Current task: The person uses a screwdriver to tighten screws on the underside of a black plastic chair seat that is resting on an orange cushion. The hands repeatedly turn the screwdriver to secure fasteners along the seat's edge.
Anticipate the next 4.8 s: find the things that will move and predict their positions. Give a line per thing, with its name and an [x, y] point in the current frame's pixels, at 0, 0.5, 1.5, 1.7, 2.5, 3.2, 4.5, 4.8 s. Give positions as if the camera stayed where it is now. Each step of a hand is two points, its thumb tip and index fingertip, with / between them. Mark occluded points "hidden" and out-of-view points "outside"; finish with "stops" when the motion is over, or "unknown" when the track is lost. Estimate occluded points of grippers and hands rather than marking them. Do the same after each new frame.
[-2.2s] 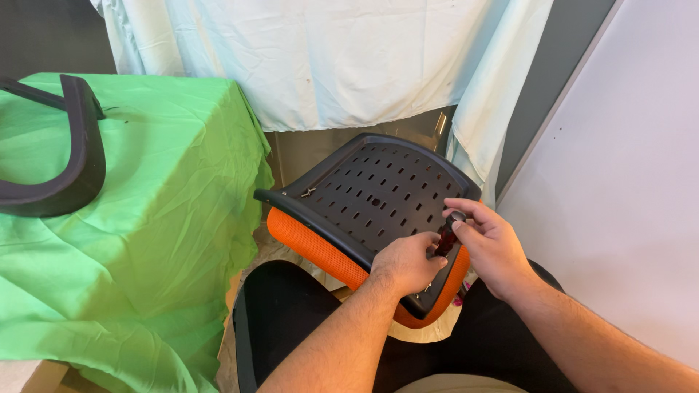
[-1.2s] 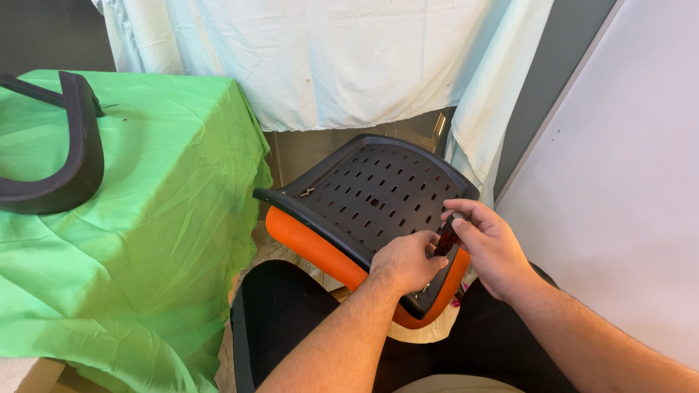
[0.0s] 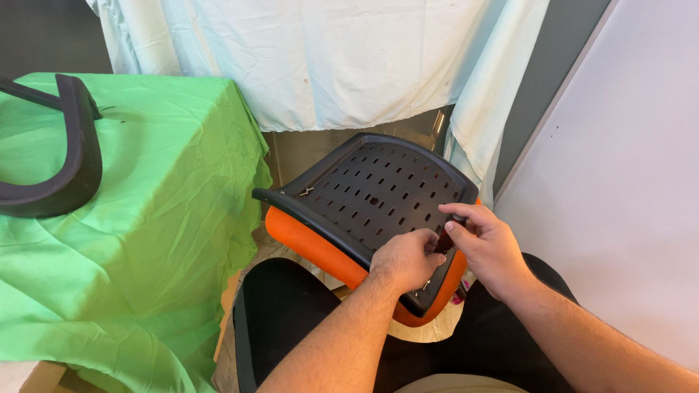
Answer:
red and black screwdriver: [444, 239] [446, 238] [446, 238] [446, 238] [436, 230] [432, 226] [403, 216] [411, 214]
left hand: [443, 260]/[435, 243] [442, 261]/[438, 245] [447, 260]/[437, 244] [446, 259]/[435, 246] [441, 257]/[430, 241] [438, 248]/[425, 240] [428, 227]/[409, 227] [428, 224]/[421, 223]
right hand: [450, 225]/[440, 209] [457, 225]/[445, 204] [454, 228]/[448, 205] [451, 226]/[442, 206] [461, 243]/[446, 209] [429, 280]/[437, 276] [425, 276]/[416, 273] [410, 301]/[410, 279]

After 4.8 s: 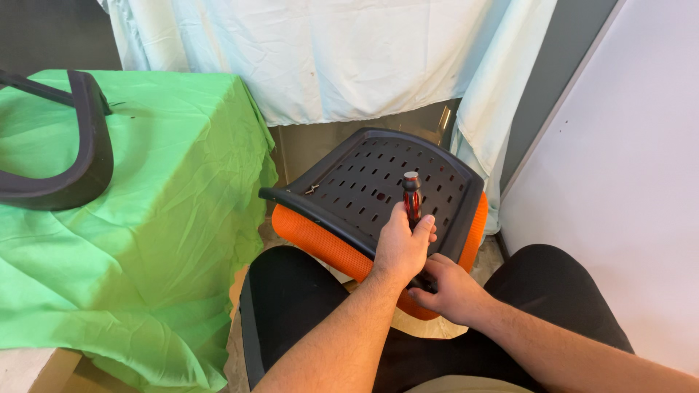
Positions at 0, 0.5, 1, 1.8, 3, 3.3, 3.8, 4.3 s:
red and black screwdriver: [413, 207] [403, 198] [346, 190] [369, 204] [403, 243] [414, 245] [403, 240] [401, 242]
orange cushioned chair base: [322, 245] [347, 258] [380, 267] [393, 276] [323, 255] stops
small metal screw: hidden hidden hidden hidden [471, 246] [464, 243] [451, 250] [431, 266]
left hand: [430, 217]/[423, 216] [424, 200]/[418, 201] [365, 194]/[359, 199] [387, 214]/[373, 220] [415, 266]/[398, 262] [427, 277]/[406, 265] [429, 264]/[397, 260] [427, 272]/[396, 261]
right hand: [413, 294]/[414, 272] [445, 265]/[442, 247] [406, 253]/[387, 221] [419, 261]/[406, 246] [461, 249]/[464, 240] [466, 247]/[465, 241] [458, 252]/[454, 248] [441, 265]/[433, 261]

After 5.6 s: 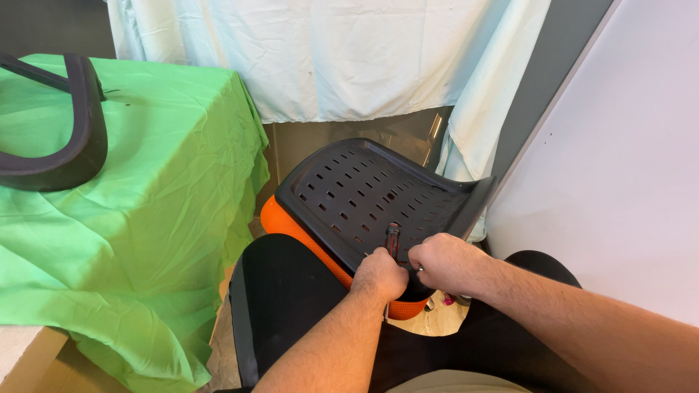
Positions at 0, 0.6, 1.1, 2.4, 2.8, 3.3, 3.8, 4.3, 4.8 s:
red and black screwdriver: [392, 245] [392, 239] [410, 225] [455, 240] [441, 244] [446, 247] [438, 244] [438, 246] [458, 217]
left hand: [398, 276]/[385, 265] [405, 259]/[388, 255] [420, 242]/[410, 237] [399, 262]/[402, 253] [426, 237]/[426, 228] [436, 232]/[430, 223] [417, 267]/[412, 266] [420, 271]/[422, 265] [429, 266]/[418, 265]
right hand: [426, 274]/[422, 269] [419, 273]/[430, 266] [424, 230]/[412, 218] [466, 225]/[462, 226] [439, 248]/[435, 242] [431, 254]/[428, 249] [445, 256]/[442, 235] [445, 253]/[440, 235] [471, 205]/[473, 191]

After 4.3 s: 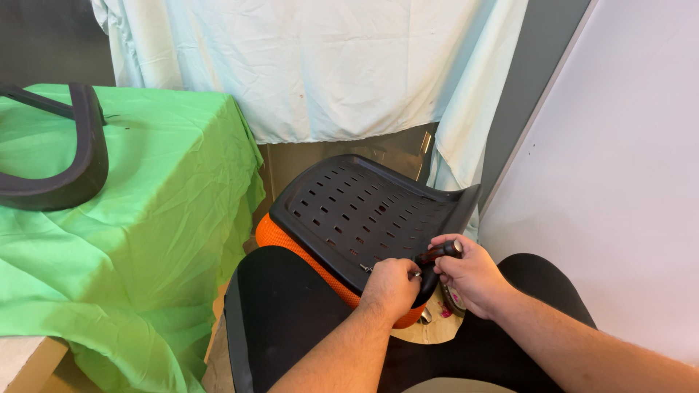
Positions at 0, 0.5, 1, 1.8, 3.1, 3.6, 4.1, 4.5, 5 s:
red and black screwdriver: [431, 255] [450, 227] [449, 218] [440, 219] [431, 224] stops
left hand: [415, 280]/[416, 275] [423, 274]/[413, 274] [411, 271]/[409, 272] [418, 274]/[412, 274] [419, 276]/[414, 275] [424, 283]/[408, 281] [421, 282]/[410, 284] [421, 283]/[406, 284] [423, 279]/[413, 279]
right hand: [439, 262]/[433, 244] [462, 214]/[463, 201] [460, 196]/[465, 179] [444, 201]/[449, 176] [432, 206]/[428, 183] [434, 203]/[423, 168] [439, 205]/[426, 169] [443, 202]/[429, 165] [439, 205]/[436, 166]

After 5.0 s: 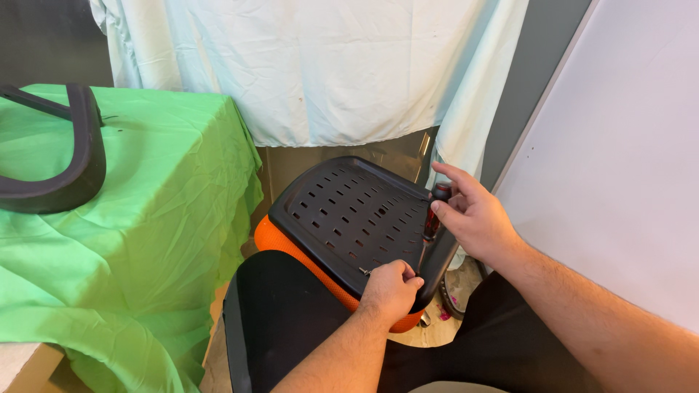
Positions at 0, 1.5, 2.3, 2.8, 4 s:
left hand: [422, 281]/[413, 281] [419, 277]/[415, 274] [422, 284]/[411, 281] [421, 280]/[418, 276] [439, 233]/[433, 220]
right hand: [439, 207]/[436, 168] [432, 215]/[427, 179] [453, 197]/[430, 175] [442, 196]/[432, 174] [452, 192]/[427, 190]

